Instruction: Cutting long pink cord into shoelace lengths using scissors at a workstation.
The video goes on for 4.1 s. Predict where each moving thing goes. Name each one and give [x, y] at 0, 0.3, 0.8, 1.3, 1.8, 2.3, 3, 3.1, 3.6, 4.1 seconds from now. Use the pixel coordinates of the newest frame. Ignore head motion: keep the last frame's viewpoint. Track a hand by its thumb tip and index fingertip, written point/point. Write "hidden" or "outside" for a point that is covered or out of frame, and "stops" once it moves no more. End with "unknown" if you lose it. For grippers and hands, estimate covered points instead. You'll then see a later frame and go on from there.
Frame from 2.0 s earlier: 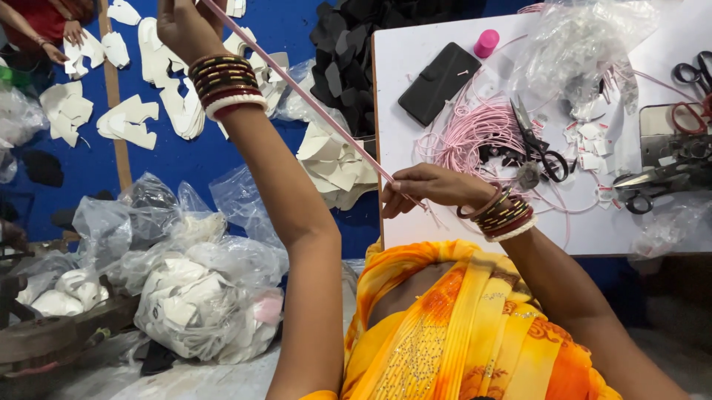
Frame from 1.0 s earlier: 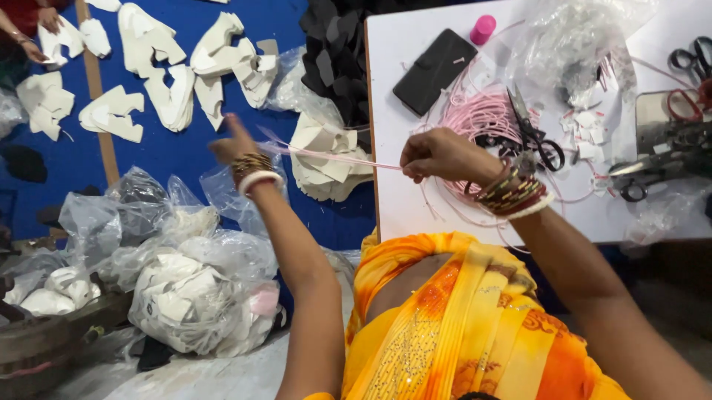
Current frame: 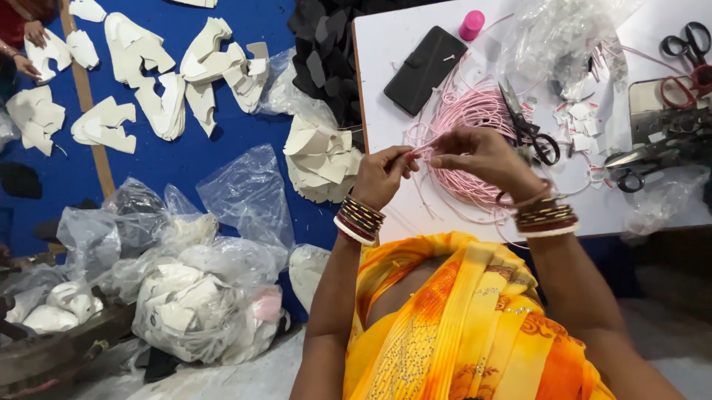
black-handled scissors: [525, 129] [525, 129] [525, 129] [524, 125] [521, 128] [463, 186] [451, 182] [451, 183] [453, 184] [512, 138]
bunch of pink cord lengths: [421, 150] [420, 152] [423, 147] [419, 143] [413, 139] [412, 136] [416, 138] stops
left hand: [411, 156]/[416, 151] [410, 157]/[416, 152] [421, 155]/[423, 147] [415, 145]/[417, 138] [408, 144]/[411, 137] [406, 140]/[408, 136] [411, 143]/[412, 137] stops
right hand: [438, 163]/[435, 149] [432, 149]/[428, 150] [431, 148]/[433, 149] [517, 156]/[531, 134] [522, 157]/[531, 135] [461, 225]/[461, 206] [447, 219]/[445, 198] [446, 219]/[445, 199] [447, 217]/[448, 201] [504, 164]/[506, 153]

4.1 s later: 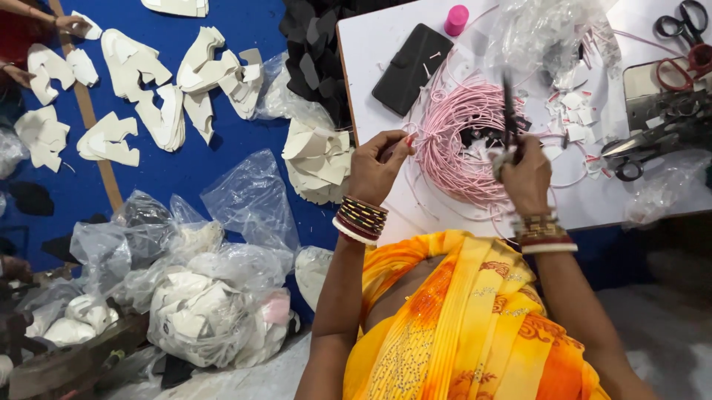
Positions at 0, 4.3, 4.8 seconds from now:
black-handled scissors: [510, 131] [525, 125] [525, 125]
bunch of pink cord lengths: [411, 138] outside outside
left hand: [406, 143]/[407, 135] [409, 179]/[408, 177] [398, 178]/[399, 177]
right hand: [503, 158]/[504, 147] outside [458, 108]/[455, 108]

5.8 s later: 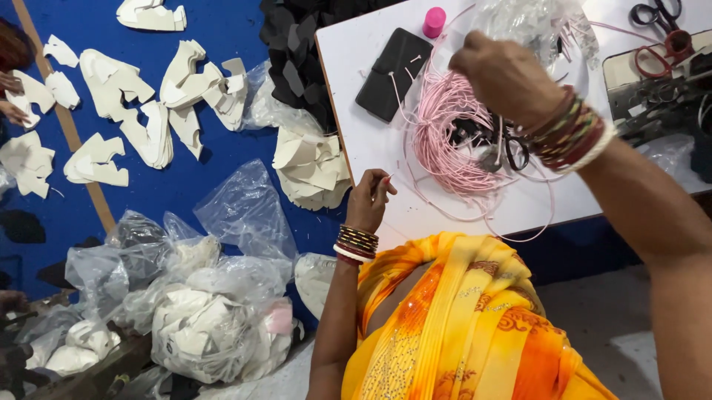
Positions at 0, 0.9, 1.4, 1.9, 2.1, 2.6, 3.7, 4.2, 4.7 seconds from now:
bunch of pink cord lengths: [451, 70] [527, 111] [540, 80] [429, 149] [404, 92] [425, 161] [414, 139] [417, 140] [425, 138]
left hand: [387, 180]/[387, 178] [389, 176]/[390, 175] [441, 157]/[449, 156] [412, 99]/[425, 94] [401, 109]/[410, 106] [426, 185]/[431, 170] [404, 151]/[406, 138] [410, 153]/[411, 137] [416, 155]/[418, 142]
right hand: [460, 70]/[458, 65] [536, 112]/[535, 104] [561, 80]/[560, 72] [458, 219]/[456, 208] [457, 218]/[456, 209] [436, 144]/[433, 145] [426, 150]/[424, 141] [427, 146]/[425, 141] [429, 148]/[429, 138]

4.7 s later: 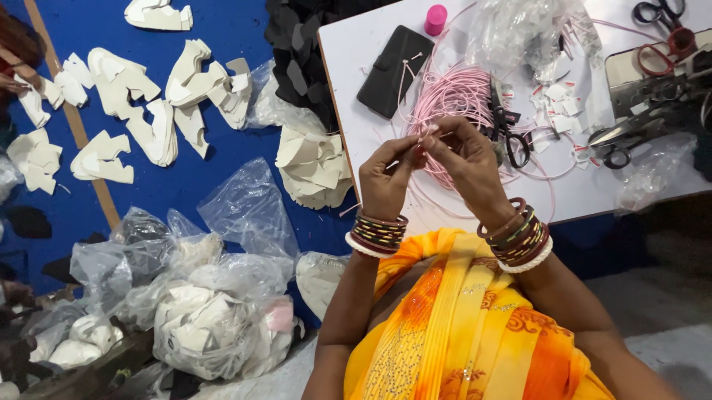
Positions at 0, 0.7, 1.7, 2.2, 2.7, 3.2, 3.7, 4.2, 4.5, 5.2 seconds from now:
black-handled scissors: [503, 126] [506, 123] [454, 181] [469, 123] [444, 117] [428, 120] [490, 136] [488, 136] [486, 137] [481, 138]
bunch of pink cord lengths: [426, 132] [406, 140] [400, 142] [410, 147] [417, 148] [414, 146] [385, 124] [390, 119] [392, 129] [378, 125]
left hand: [417, 150]/[419, 137] [404, 146]/[403, 138] [398, 151]/[396, 142] [410, 153]/[407, 144] [415, 158]/[415, 148] [412, 156]/[413, 143] [381, 131]/[385, 117] [384, 132]/[388, 116] [388, 138]/[392, 116] [380, 123]/[379, 110]
right hand: [430, 142]/[430, 133] [499, 150]/[511, 130] [450, 216]/[458, 186] [444, 169]/[462, 135] [428, 152]/[441, 121] [422, 153]/[434, 123] [487, 166]/[500, 146] [407, 126]/[396, 87] [410, 124]/[388, 107] [377, 138]/[366, 80]

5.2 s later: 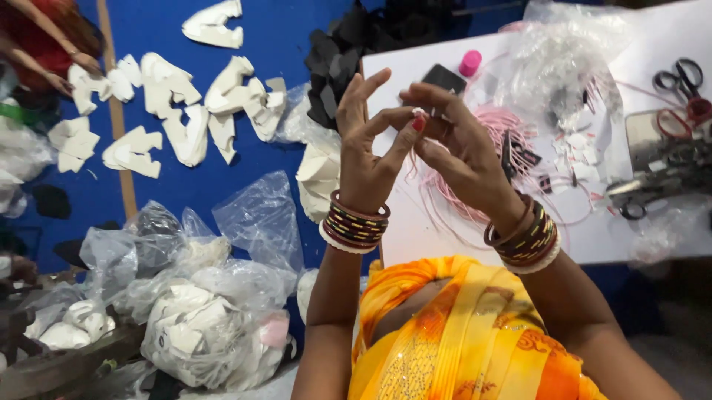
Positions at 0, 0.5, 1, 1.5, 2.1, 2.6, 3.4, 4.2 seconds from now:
bunch of pink cord lengths: [417, 128] [402, 116] [366, 100] [326, 105] [305, 115] [298, 117] [294, 127] [324, 132]
left hand: [418, 127]/[418, 116] [385, 94]/[392, 81] [317, 33]/[324, 20] [228, 14]/[237, 7] [190, 26]/[197, 16] [177, 38]/[181, 28] [178, 77]/[181, 69] [206, 106]/[209, 98]
right hand: [417, 138]/[415, 86] [407, 126]/[389, 123] [404, 149]/[391, 162] [397, 179]/[389, 191] [397, 193]/[389, 201] [399, 195]/[393, 199] [409, 181]/[403, 181] [448, 155]/[444, 149]

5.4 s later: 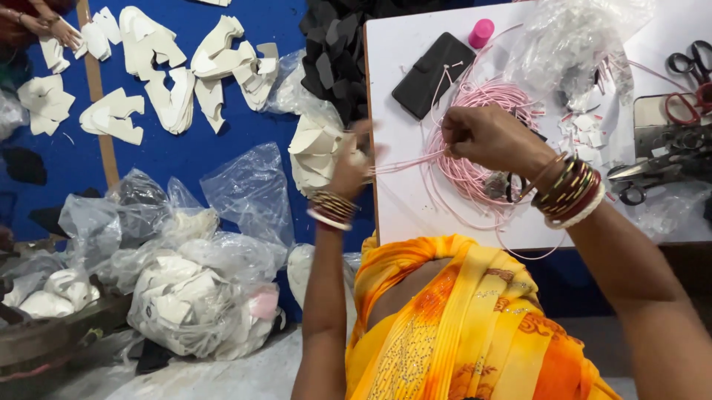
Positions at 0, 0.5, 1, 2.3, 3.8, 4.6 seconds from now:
black-handled scissors: [514, 181] [514, 181] [518, 149] [453, 170] [526, 136] [526, 136]
bunch of pink cord lengths: [406, 163] [452, 149] [438, 137] [430, 139] [430, 155] [449, 172]
left hand: [385, 149]/[378, 127] [445, 156]/[446, 147] [433, 142]/[435, 135] [430, 143]/[431, 139] [427, 157]/[430, 151] [445, 184]/[442, 177]
right hand: [450, 147]/[449, 137] [459, 153]/[462, 137] [502, 190]/[513, 179] [449, 221]/[451, 200] [466, 167]/[472, 153] [458, 169]/[466, 163]

